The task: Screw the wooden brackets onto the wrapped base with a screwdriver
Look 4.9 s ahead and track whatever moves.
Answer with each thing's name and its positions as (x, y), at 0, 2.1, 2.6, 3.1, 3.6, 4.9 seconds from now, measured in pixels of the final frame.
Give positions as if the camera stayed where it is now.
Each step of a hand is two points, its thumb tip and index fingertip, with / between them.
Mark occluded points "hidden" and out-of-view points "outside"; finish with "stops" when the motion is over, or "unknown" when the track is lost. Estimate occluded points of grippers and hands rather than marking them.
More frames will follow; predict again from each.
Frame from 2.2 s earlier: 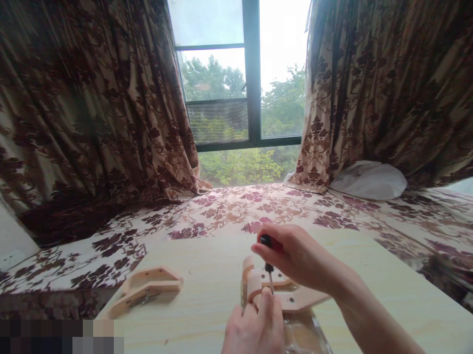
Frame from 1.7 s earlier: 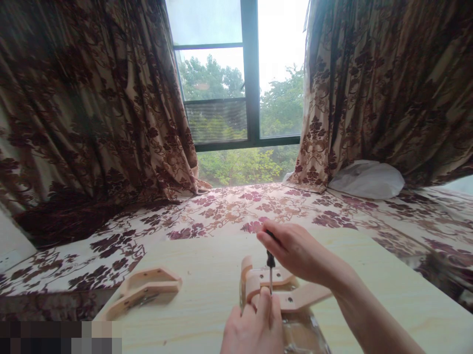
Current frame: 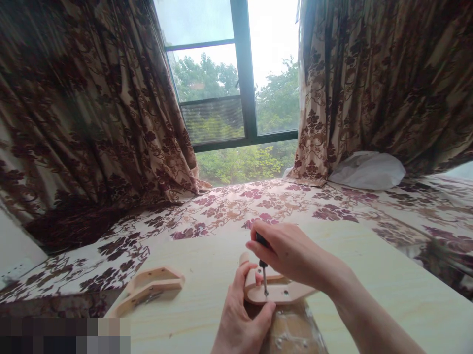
black and red screwdriver: (263, 259) (273, 247) (278, 248) (274, 251) (273, 247) (272, 250)
curved wooden bracket: (282, 293) hidden (285, 277) stops
small metal screw: (266, 294) (267, 271) (275, 275) (270, 277) stops
right hand: (251, 244)/(256, 247) (268, 238)/(278, 246) (270, 236)/(278, 243) (270, 241)/(279, 249) (266, 243)/(269, 241) (264, 241)/(272, 249)

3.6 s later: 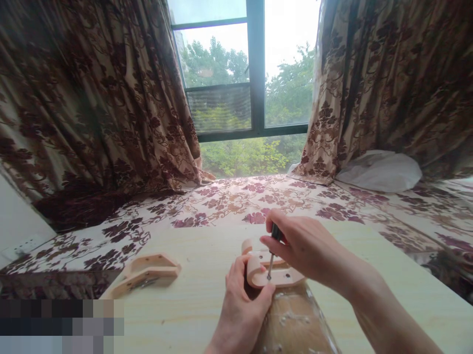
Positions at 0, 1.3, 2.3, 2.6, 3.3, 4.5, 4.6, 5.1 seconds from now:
right hand: (267, 239)/(271, 237) (265, 238)/(273, 247) (265, 232)/(276, 242) (265, 233)/(271, 241) (263, 225)/(273, 236) (266, 243)/(269, 246) (267, 243)/(273, 249) (268, 243)/(274, 250)

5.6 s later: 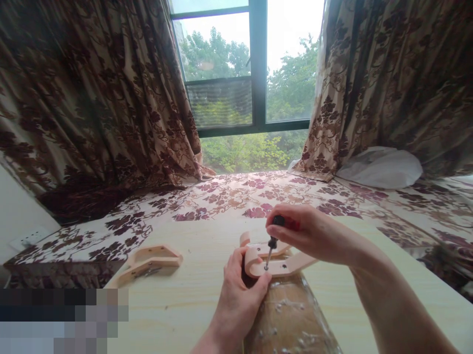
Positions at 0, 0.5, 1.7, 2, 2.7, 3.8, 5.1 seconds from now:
small metal screw: (266, 268) (266, 268) (267, 268) (266, 268) (266, 268) (267, 268) (259, 275)
right hand: (271, 230)/(272, 234) (268, 227)/(274, 235) (264, 222)/(272, 228) (263, 225)/(272, 230) (265, 228)/(273, 233) (275, 227)/(278, 237) (275, 246)/(272, 246)

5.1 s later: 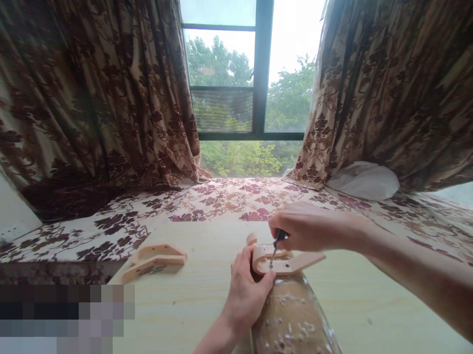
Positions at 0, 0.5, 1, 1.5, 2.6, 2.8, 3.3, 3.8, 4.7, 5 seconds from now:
right hand: (285, 241)/(281, 241) (282, 245)/(279, 244) (278, 244)/(277, 241) (275, 238)/(280, 239) (275, 239)/(278, 242) (290, 245)/(280, 242) (288, 243)/(278, 248) (286, 240)/(276, 245) (284, 253)/(270, 242) (286, 249)/(278, 249)

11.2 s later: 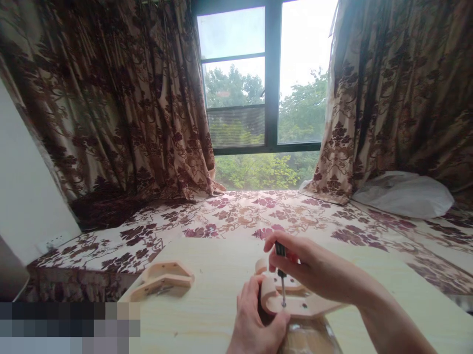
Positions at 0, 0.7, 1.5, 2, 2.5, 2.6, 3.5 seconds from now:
right hand: (275, 259)/(268, 257) (266, 255)/(266, 256) (271, 258)/(271, 263) (271, 254)/(274, 257) (270, 250)/(268, 252) (273, 253)/(267, 252) (268, 256)/(266, 254)

